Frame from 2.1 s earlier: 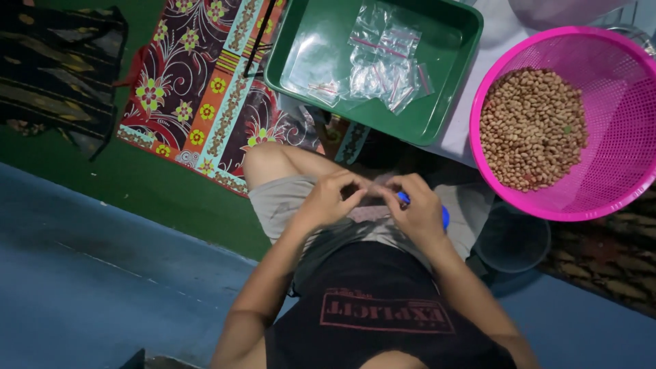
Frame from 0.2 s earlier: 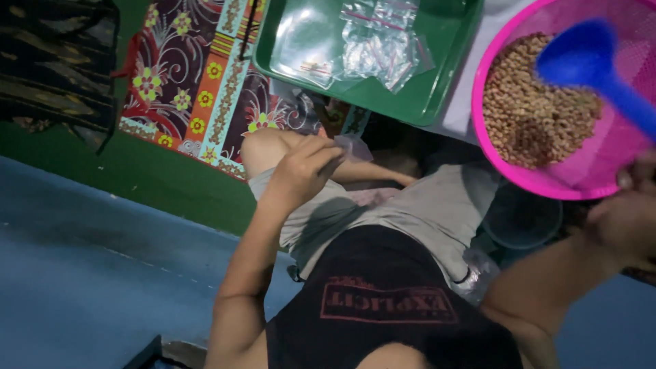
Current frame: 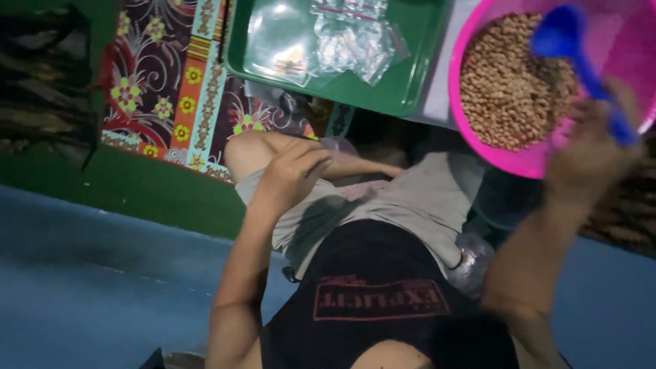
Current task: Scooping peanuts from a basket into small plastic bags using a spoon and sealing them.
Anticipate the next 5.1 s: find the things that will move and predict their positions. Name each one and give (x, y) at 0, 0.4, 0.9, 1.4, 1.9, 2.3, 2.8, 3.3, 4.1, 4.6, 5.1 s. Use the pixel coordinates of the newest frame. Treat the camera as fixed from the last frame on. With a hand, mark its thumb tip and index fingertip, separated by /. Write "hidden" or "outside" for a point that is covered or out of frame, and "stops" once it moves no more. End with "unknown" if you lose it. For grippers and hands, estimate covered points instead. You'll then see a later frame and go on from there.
blue plastic spoon: (582, 70) (547, 74) (558, 71) (556, 70) (556, 73) (557, 75) (556, 75) (443, 110) (400, 135) (479, 184) (407, 168)
small clear zip bag: (339, 153) (339, 153) (336, 155) (336, 155) (338, 156) (338, 154) (342, 149) (357, 112) (355, 102) (369, 125) (368, 172)
left hand: (327, 161)/(328, 154) (327, 161)/(328, 153) (327, 162)/(327, 155) (328, 162)/(329, 156) (329, 163)/(330, 156) (328, 162)/(331, 155) (330, 156)/(332, 148) (348, 121)/(338, 106) (351, 107)/(334, 104) (354, 134)/(353, 128) (364, 171)/(364, 166)
right hand: (605, 105)/(607, 82) (569, 102)/(564, 80) (588, 104)/(580, 84) (588, 104)/(580, 86) (588, 106)/(580, 88) (590, 108)/(583, 89) (595, 109)/(589, 90) (499, 149)/(489, 124) (423, 189)/(420, 171) (532, 209)/(497, 189) (375, 173)/(375, 167)

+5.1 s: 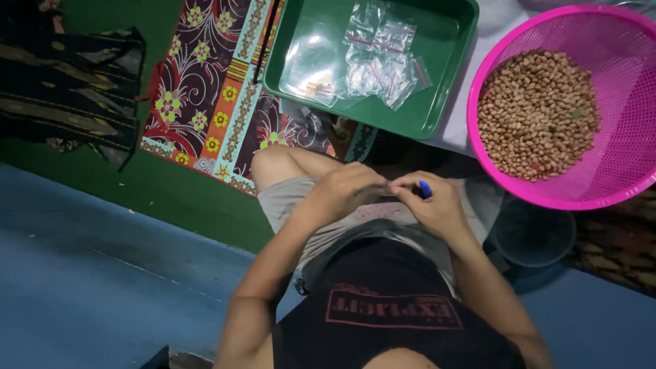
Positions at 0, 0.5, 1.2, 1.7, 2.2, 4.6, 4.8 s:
blue plastic spoon: (424, 191) (422, 195) (434, 205) (475, 121) outside (416, 254) (418, 249)
small clear zip bag: (387, 191) (387, 190) (404, 171) (442, 99) outside hidden hidden
left hand: (383, 189)/(384, 184) (381, 185)/(385, 180) (377, 180)/(377, 162) (339, 176)/(338, 159) (349, 180)/(342, 162) (340, 183)/(334, 165) (339, 182)/(332, 162)
right hand: (394, 192)/(394, 187) (393, 189)/(392, 185) (420, 168)/(421, 169) unknown

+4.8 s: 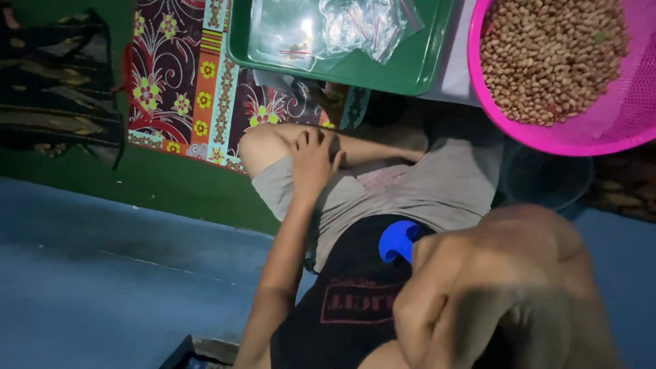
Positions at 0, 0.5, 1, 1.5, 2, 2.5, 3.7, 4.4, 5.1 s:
blue plastic spoon: (407, 246) (403, 242) (395, 241) (394, 242) (394, 231) (395, 222) (434, 189) (446, 177) (440, 171)
left hand: (339, 152)/(329, 132) (342, 152)/(330, 133) (344, 153)/(332, 137) (341, 155)/(330, 135) (342, 153)/(331, 134) (343, 153)/(332, 132) (329, 127)/(327, 125) (328, 40)/(328, 40) (329, 38)/(330, 37)
right hand: (479, 365)/(457, 367) (495, 349)/(486, 346) (491, 360)/(468, 347) (525, 352)/(443, 344) (467, 359)/(445, 353) (493, 346)/(425, 353) (444, 131)/(441, 155) (417, 158)/(424, 170) (406, 160)/(409, 157)

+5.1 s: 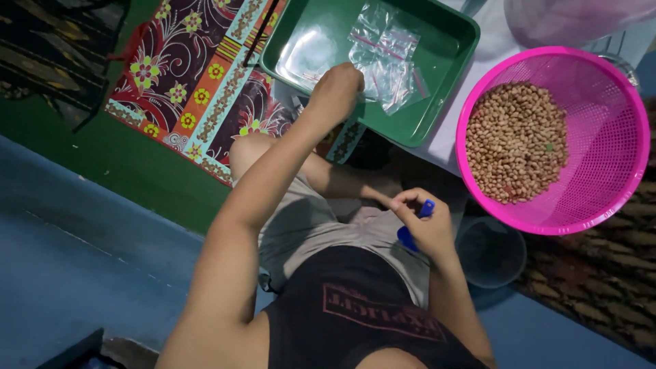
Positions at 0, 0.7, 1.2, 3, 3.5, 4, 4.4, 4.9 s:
blue plastic spoon: (417, 223) (398, 207) (407, 216) (426, 204) (422, 202) (394, 205) (414, 212) (405, 226)
small clear zip bag: (368, 84) (377, 173) (380, 197) (394, 203) (387, 195) (369, 191) (372, 197) (376, 195)
left hand: (354, 90)/(355, 90) (361, 177)/(371, 163) (368, 205)/(377, 176) unknown
right hand: (391, 207)/(394, 205) (380, 175)/(383, 172) (388, 192)/(390, 188) (401, 201)/(402, 199) (397, 200)/(397, 197) (368, 205)/(367, 199) (372, 197)/(386, 193) (374, 200)/(383, 195)

